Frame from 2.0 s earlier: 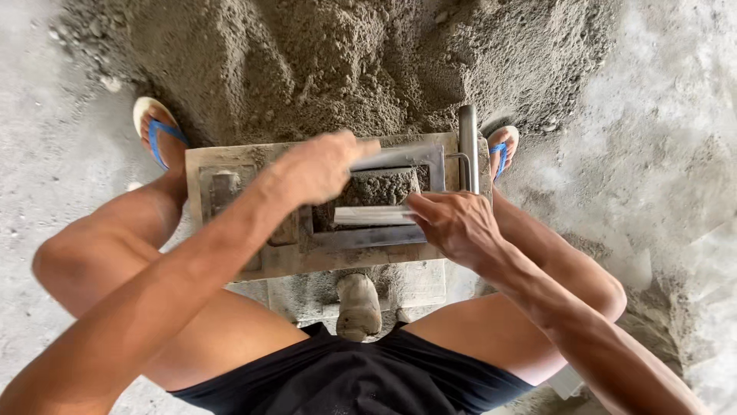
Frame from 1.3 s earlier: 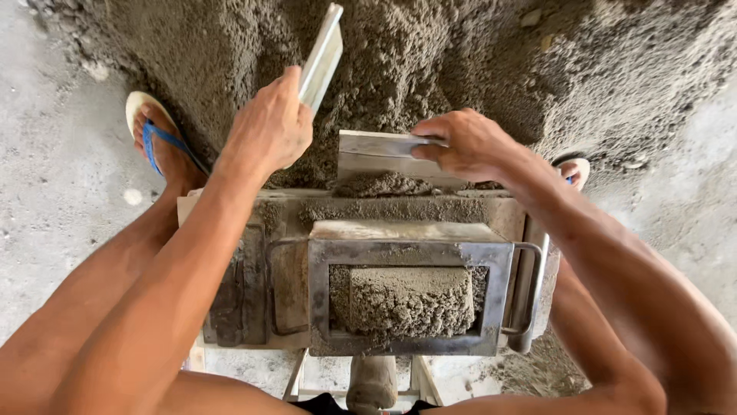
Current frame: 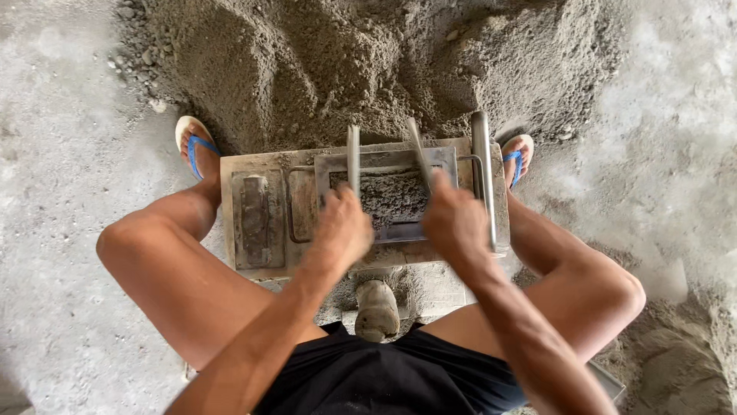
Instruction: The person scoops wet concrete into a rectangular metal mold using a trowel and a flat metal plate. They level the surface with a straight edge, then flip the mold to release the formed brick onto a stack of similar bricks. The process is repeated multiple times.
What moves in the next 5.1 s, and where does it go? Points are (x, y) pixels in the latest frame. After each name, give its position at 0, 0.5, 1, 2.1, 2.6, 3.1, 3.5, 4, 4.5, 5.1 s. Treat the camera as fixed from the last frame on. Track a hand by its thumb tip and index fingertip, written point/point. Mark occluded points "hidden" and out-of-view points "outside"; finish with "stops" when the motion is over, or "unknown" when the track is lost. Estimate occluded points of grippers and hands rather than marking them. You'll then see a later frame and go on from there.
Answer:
flat metal scraper plate: (354, 164) (400, 181) (341, 159) (267, 211) (367, 69) (361, 89) stops
flat metal scraper plate: (420, 158) (382, 218) (394, 178) (491, 222) (403, 80) (419, 93) stops
wooden press block with handle: hidden hidden hidden (239, 269) hidden hidden hidden (180, 358) (153, 336) (380, 187)
left hand: (355, 222)/(346, 197) (365, 189)/(389, 182) (338, 213)/(329, 190) (278, 228)/(272, 236) (359, 93)/(352, 88) (298, 185)/(297, 183) (171, 202)/(176, 191) (205, 331)/(173, 331) (170, 331)/(150, 324) (414, 214)/(389, 178)
right hand: (440, 208)/(436, 191) (430, 217)/(419, 218) (446, 187)/(420, 183) (486, 235)/(491, 252) (423, 99)/(426, 97) (481, 184)/(473, 201) (441, 170)/(440, 185) (120, 332)/(107, 336) (104, 319)/(86, 330) (486, 178)/(499, 170)

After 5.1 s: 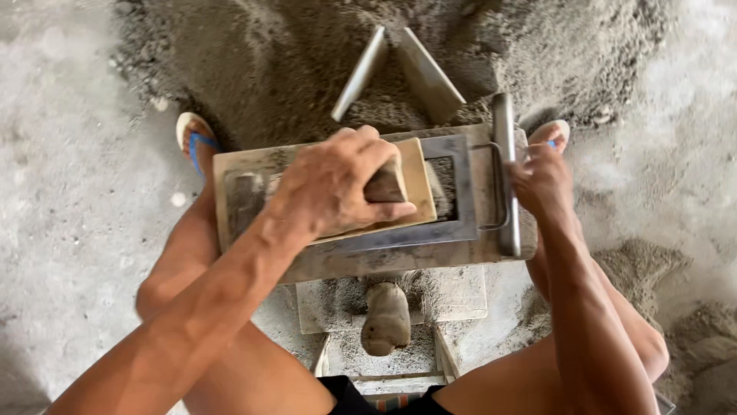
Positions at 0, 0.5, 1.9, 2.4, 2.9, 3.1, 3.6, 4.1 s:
wooden press block with handle: (363, 190) (424, 175) (371, 202) (368, 203) (395, 208) (403, 204) (418, 203) (409, 197)
steel pipe: (506, 175) (509, 172) (483, 189) (474, 167) (424, 246) (421, 213) (418, 241) (481, 173)
left hand: (411, 220)/(381, 175) (466, 212)/(439, 173) (351, 244)/(344, 173) (352, 246)/(344, 175) (356, 244)/(349, 172) (360, 248)/(350, 175) (376, 246)/(358, 165) (426, 227)/(420, 181)
right hand: (508, 170)/(524, 160) (509, 168)/(520, 169) (443, 243)/(439, 232) (415, 225)/(422, 225) (401, 224)/(408, 254) (403, 235)/(412, 241) (416, 229)/(407, 246) (498, 209)/(499, 194)

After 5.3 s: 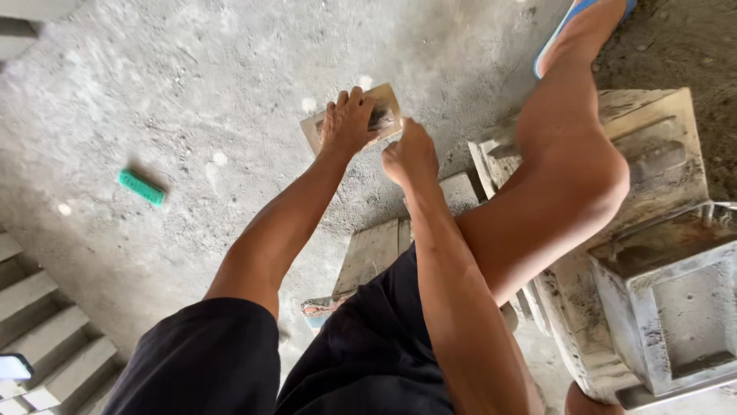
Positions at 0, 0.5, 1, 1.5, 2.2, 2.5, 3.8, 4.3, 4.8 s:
wide grey metal scraper plate: outside outside outside outside (417, 381) (437, 414) outside outside (728, 404)
left hand: (381, 138)/(373, 109) outside (689, 382)/outside outside outside outside (736, 335)/outside outside (725, 320)/outside
right hand: (402, 158)/(403, 125) outside (730, 367)/outside outside (408, 378)/(395, 368) (439, 409)/(424, 397) outside outside (708, 407)/outside

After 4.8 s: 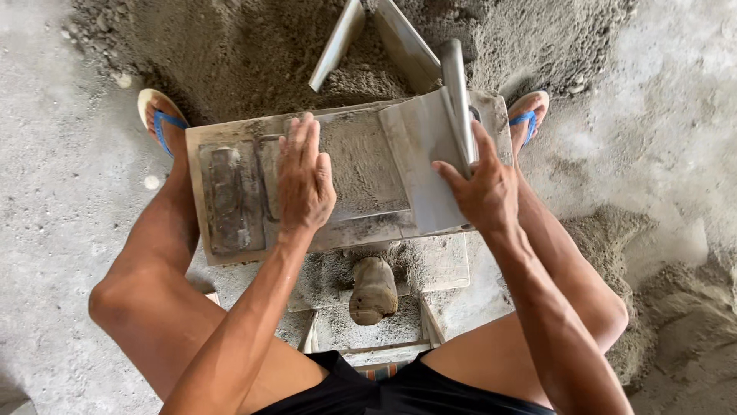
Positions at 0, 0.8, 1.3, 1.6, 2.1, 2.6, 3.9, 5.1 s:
wide grey metal scraper plate: (428, 161) (450, 133) (395, 153) (333, 184) (458, 161) (478, 111) (375, 176) hidden
left hand: (325, 161)/(319, 127) (319, 159)/(312, 124) (304, 167)/(301, 130) (230, 179)/(227, 135) (325, 163)/(321, 130) (402, 182)/(399, 183) (255, 179)/(259, 129) (607, 222)/(613, 213)
right hand: (439, 171)/(474, 129) (457, 148)/(480, 129) (394, 172)/(432, 163) (355, 194)/(377, 179) (466, 164)/(498, 145) (488, 123)/(510, 114) (380, 188)/(412, 163) (696, 282)/(702, 271)

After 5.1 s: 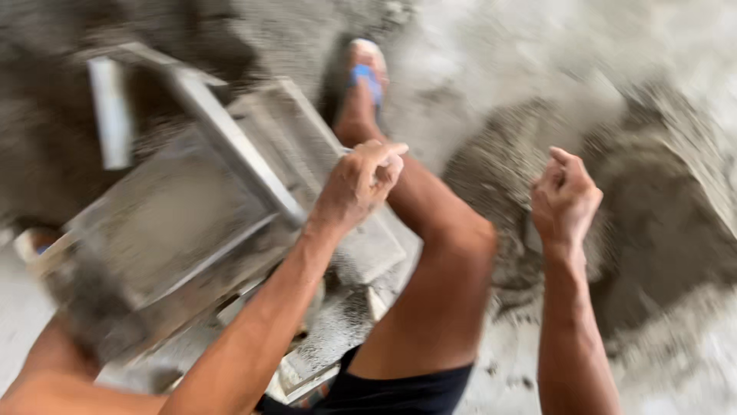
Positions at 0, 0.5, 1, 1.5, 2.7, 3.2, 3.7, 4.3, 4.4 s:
steel pipe: (236, 150) (236, 150) (236, 150) (271, 145) (225, 179) (210, 244) (209, 214) (215, 221) (231, 243)
dark press lid with handle: (108, 299) (108, 299) (76, 304) (183, 214) (194, 213) (186, 236) (182, 228) stops
left hand: (396, 163)/(404, 150) (69, 287)/(30, 297) (62, 294)/(28, 314) (188, 228)/(160, 194) (210, 218)/(173, 186) (177, 274)/(117, 220) stops
right hand: (546, 167)/(548, 153) (148, 261)/(117, 242) (240, 182)/(253, 160) (288, 169)/(301, 170) (115, 183)/(174, 200) (93, 260)/(150, 269) (115, 258)/(164, 268) (116, 250)/(159, 257) (127, 257)/(168, 263)

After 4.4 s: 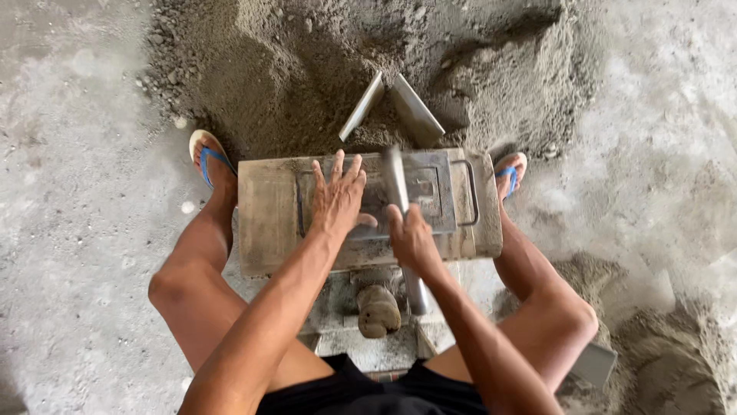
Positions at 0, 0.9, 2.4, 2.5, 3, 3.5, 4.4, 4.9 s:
steel pipe: (405, 231) (410, 218) (481, 193) stops
dark press lid with handle: (380, 198) (390, 197) (392, 239) (390, 206) (386, 222) (395, 332) (406, 330) (407, 332)
rectangular metal mold with handles: (382, 198) (382, 198) (393, 237) (390, 201) (387, 216) (395, 318) (382, 293) (382, 293)
left hand: (379, 229)/(363, 178) (377, 228)/(365, 176) (307, 230)/(305, 240) (311, 208)/(314, 224) (335, 163)/(322, 178) (318, 286)/(316, 301) (383, 317)/(374, 312) (422, 361)/(418, 323)
right hand: (395, 205)/(396, 222) (399, 206)/(401, 224) (448, 178)/(445, 174) (438, 150)/(435, 145) (472, 232)/(464, 232) (485, 287)/(469, 298) (473, 325)/(464, 310) (457, 357)/(451, 336)

